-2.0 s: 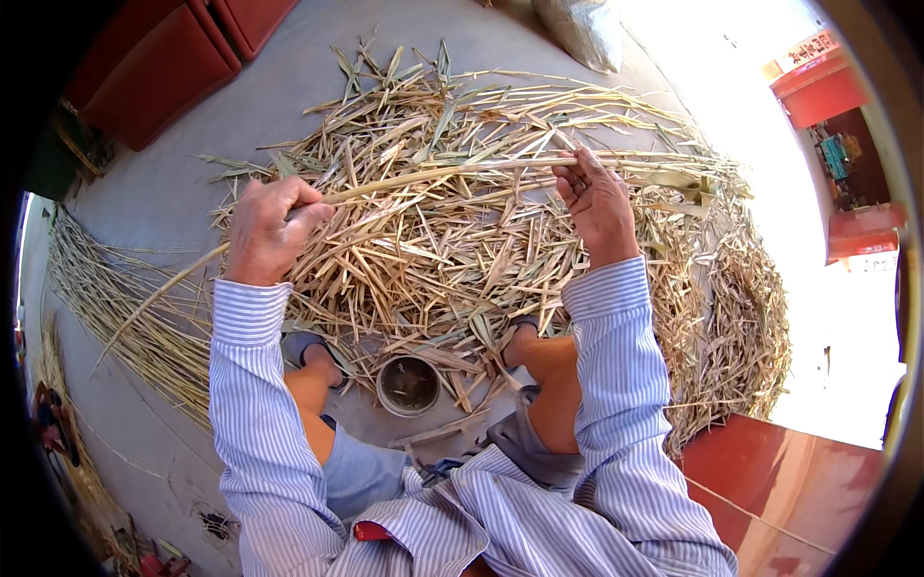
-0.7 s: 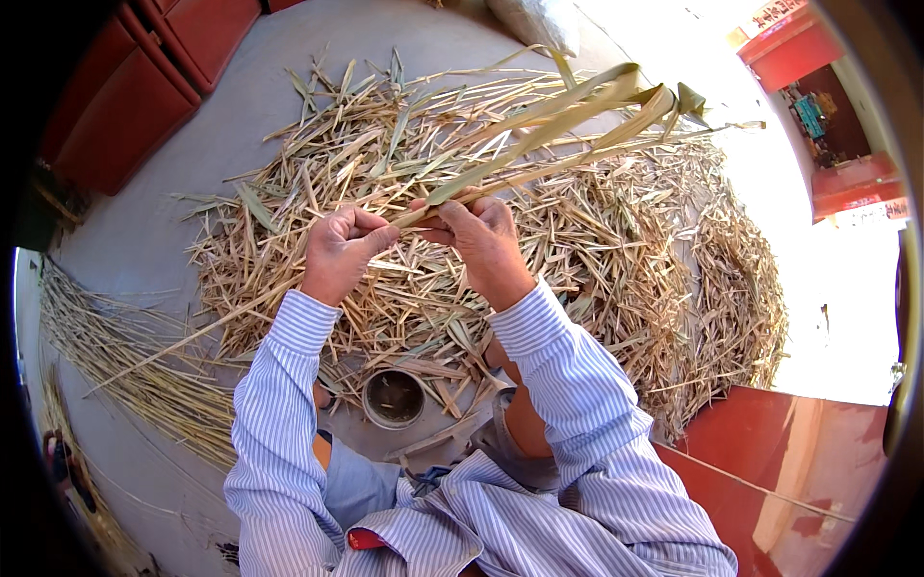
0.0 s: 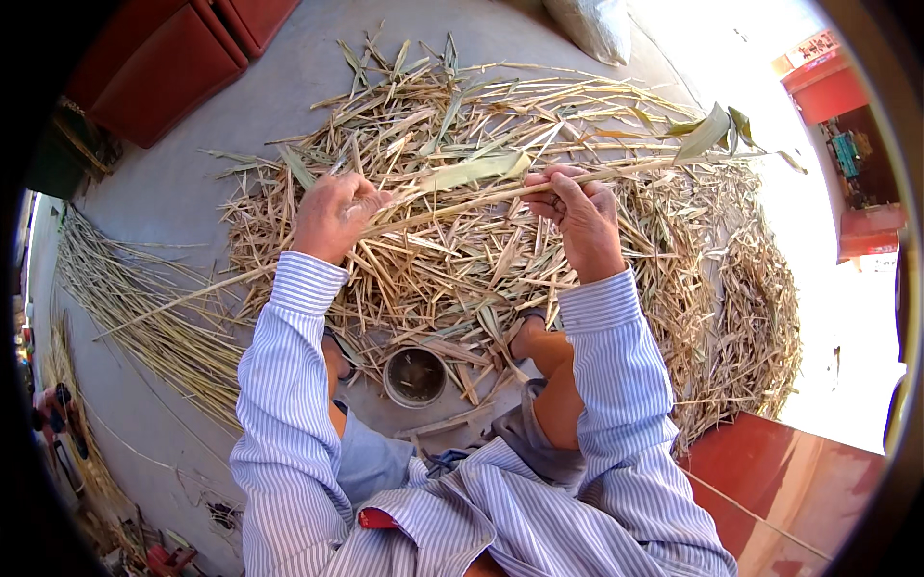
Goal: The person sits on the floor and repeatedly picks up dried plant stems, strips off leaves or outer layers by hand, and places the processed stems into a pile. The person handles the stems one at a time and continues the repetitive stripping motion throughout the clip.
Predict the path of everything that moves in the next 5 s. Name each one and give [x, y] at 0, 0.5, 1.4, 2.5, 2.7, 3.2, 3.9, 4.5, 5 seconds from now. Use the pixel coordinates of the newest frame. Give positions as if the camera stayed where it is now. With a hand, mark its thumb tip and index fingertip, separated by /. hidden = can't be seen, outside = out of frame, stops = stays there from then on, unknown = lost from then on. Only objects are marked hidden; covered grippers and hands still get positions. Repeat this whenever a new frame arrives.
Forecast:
long dried reed stem with leafy tip: [440, 212] [442, 204] [427, 199] [460, 193] [464, 197] [459, 198] [408, 201] [383, 217] [378, 200]
left hand: [390, 201]/[371, 196] [433, 215]/[426, 211] [420, 211]/[407, 203] [452, 207]/[442, 193] [460, 208]/[454, 196] [440, 203]/[430, 196] [445, 194]/[428, 189] [383, 224]/[376, 213] [365, 200]/[355, 195]
right hand: [560, 172]/[547, 172] [502, 182]/[496, 185] [519, 164]/[509, 175] [521, 168]/[511, 173] [513, 172]/[503, 181] [490, 172]/[485, 182] [641, 167]/[633, 163] [446, 185]/[439, 185] [401, 292]/[402, 287]

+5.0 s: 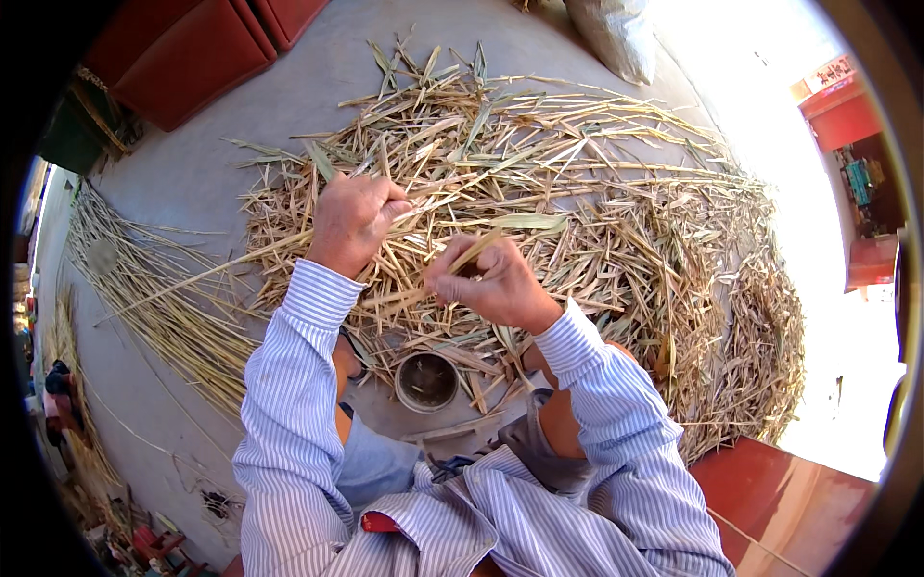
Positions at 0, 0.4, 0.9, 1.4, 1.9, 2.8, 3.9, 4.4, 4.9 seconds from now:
long dried reed stem with leafy tip: [411, 202] [425, 215] [359, 224] [278, 236] hidden hidden hidden hidden hidden
left hand: [398, 201]/[389, 195] [418, 226]/[409, 218] [369, 232]/[363, 224] [324, 232]/[320, 233] [299, 258]/[295, 250] [347, 304]/[333, 291] [346, 330]/[342, 307] [354, 330]/[352, 306] [366, 326]/[362, 301]
right hand: [432, 295]/[432, 290] [467, 258]/[472, 232] [589, 177]/[583, 184] [546, 237]/[546, 244] [275, 309]/[275, 302] outside [430, 395]/[429, 393] [414, 314]/[425, 327] [505, 198]/[503, 195]

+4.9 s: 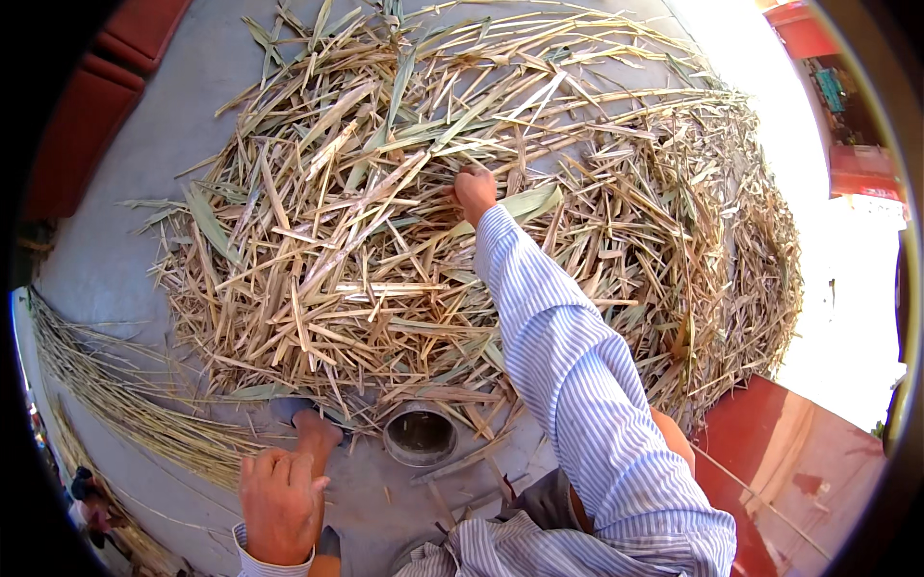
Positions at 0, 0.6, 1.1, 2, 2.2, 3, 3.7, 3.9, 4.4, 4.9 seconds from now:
long yellow dried reed stem: [474, 166] [538, 122] [555, 190] [670, 153] [669, 137] [700, 159] hidden hidden hidden hidden
long yellow dried reed stem with thin tip: hidden hidden hidden hidden [655, 142] [783, 188] [694, 300] [637, 265] [616, 225] [567, 277]
left hand: [329, 486]/[309, 461] [339, 479]/[318, 458] [335, 408]/[292, 378] [284, 315]/[272, 311] [280, 312]/[270, 304] [302, 288]/[287, 279] [301, 468]/[294, 456] [224, 502]/[202, 488] [370, 416]/[332, 417] [315, 417]/[280, 438]
right hand: [460, 177]/[456, 172] [546, 116]/[533, 116] [409, 231]/[415, 252] [609, 174]/[614, 167] [607, 168]/[611, 162] [706, 256]/[696, 259] [396, 343]/[374, 379] [508, 222]/[482, 232] [412, 309]/[397, 302] [596, 202]/[573, 217]

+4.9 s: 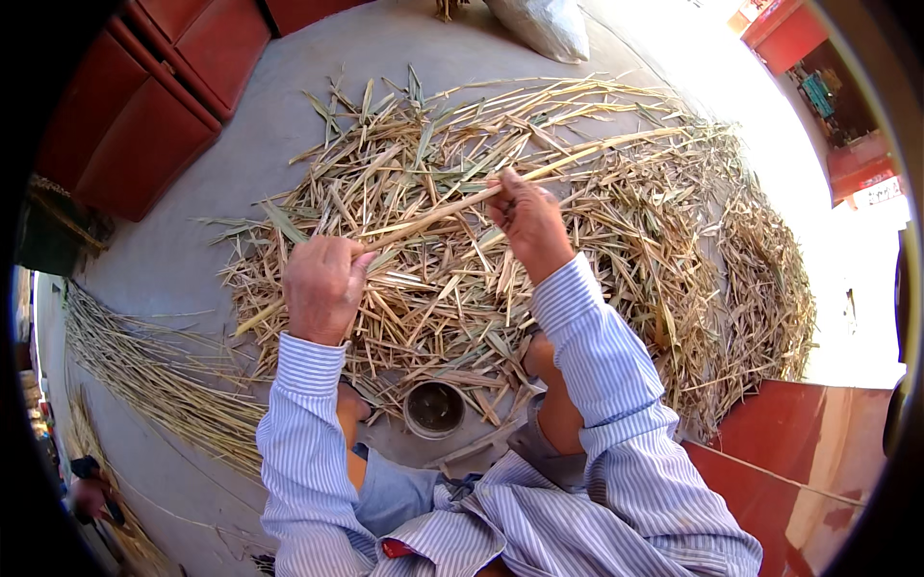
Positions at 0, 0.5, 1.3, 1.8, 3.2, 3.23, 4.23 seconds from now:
long yellow dried reed stem with thin tip: [484, 196] [469, 207] [491, 202] [468, 204] [435, 225] [435, 228] [425, 228]
left hand: [372, 256]/[353, 258] [371, 267]/[358, 264] [308, 237]/[299, 240] [365, 254]/[347, 247] [376, 252]/[356, 253] [376, 253]/[356, 254] [321, 276]/[309, 271]
right hand: [503, 174]/[496, 184] [484, 189]/[471, 198] [522, 178]/[510, 184] [484, 184]/[475, 191] [457, 216]/[448, 231] [458, 218]/[448, 233] [500, 191]/[486, 202]

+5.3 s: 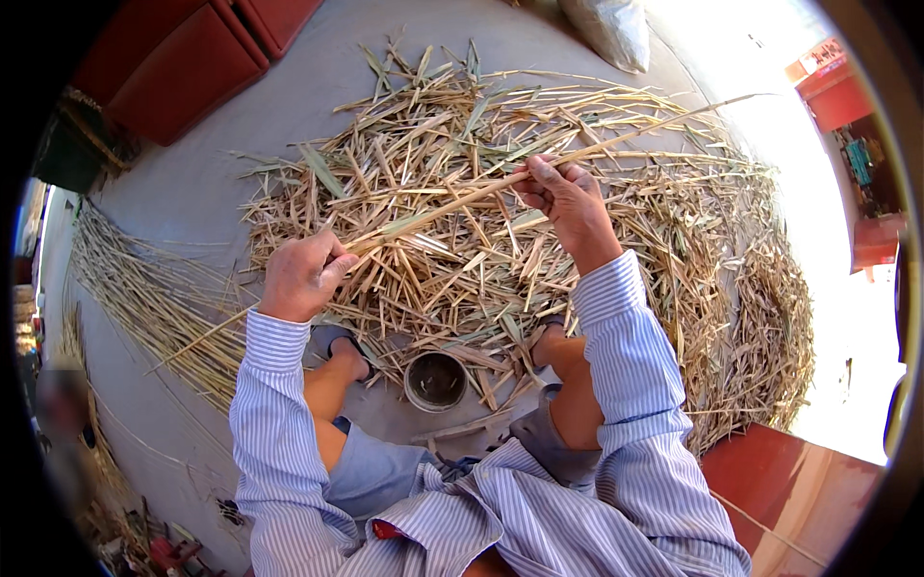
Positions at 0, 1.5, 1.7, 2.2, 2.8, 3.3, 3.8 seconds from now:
long yellow dried reed stem with thin tip: [462, 201] [397, 216] [381, 225] [360, 244] [347, 262] [358, 246] [381, 241]
left hand: [352, 262]/[336, 261] [336, 260]/[325, 256] [337, 259]/[335, 256] [306, 229]/[302, 244] [310, 313]/[294, 320] [241, 351]/[230, 349] [307, 286]/[300, 287]
right hand: [539, 158]/[530, 161] [452, 170]/[452, 176] [458, 163]/[457, 170] [471, 160]/[469, 164] [500, 159]/[500, 163] [432, 186]/[429, 190] [424, 204]/[422, 204]

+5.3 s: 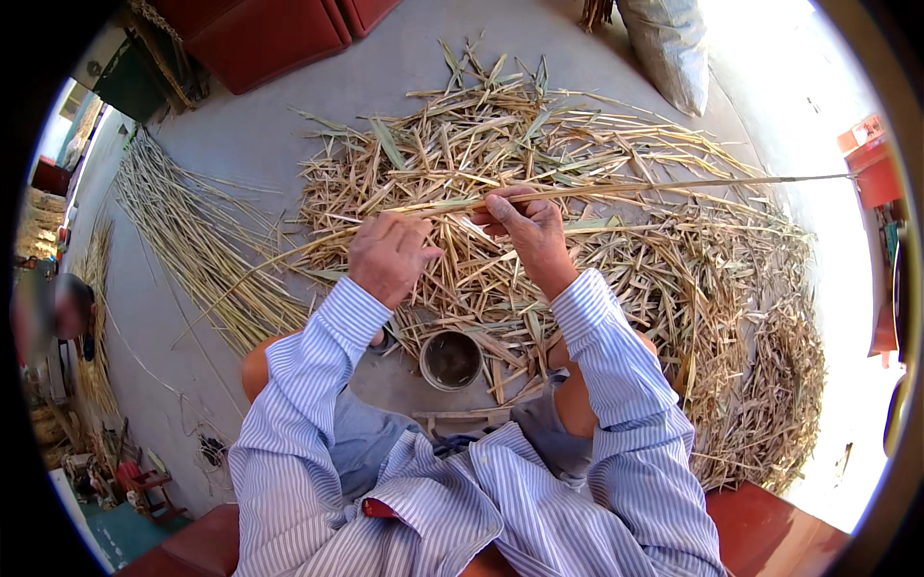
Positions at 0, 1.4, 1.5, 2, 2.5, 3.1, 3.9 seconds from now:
long yellow dried reed stem with thin tip: [469, 203] [469, 180] [473, 176] [499, 171] [487, 171] [473, 180] [475, 180]
left hand: [439, 249]/[428, 226] [365, 170]/[354, 153] [393, 191]/[386, 174] [353, 162]/[348, 167] [345, 200]/[334, 197] [453, 197]/[445, 186] [437, 197]/[432, 182]
right hand: [495, 195]/[487, 196] [533, 167]/[524, 168] [532, 165]/[524, 164] [532, 163]/[529, 160] [552, 152]/[546, 157] [517, 156]/[513, 163] [513, 157]/[504, 172]

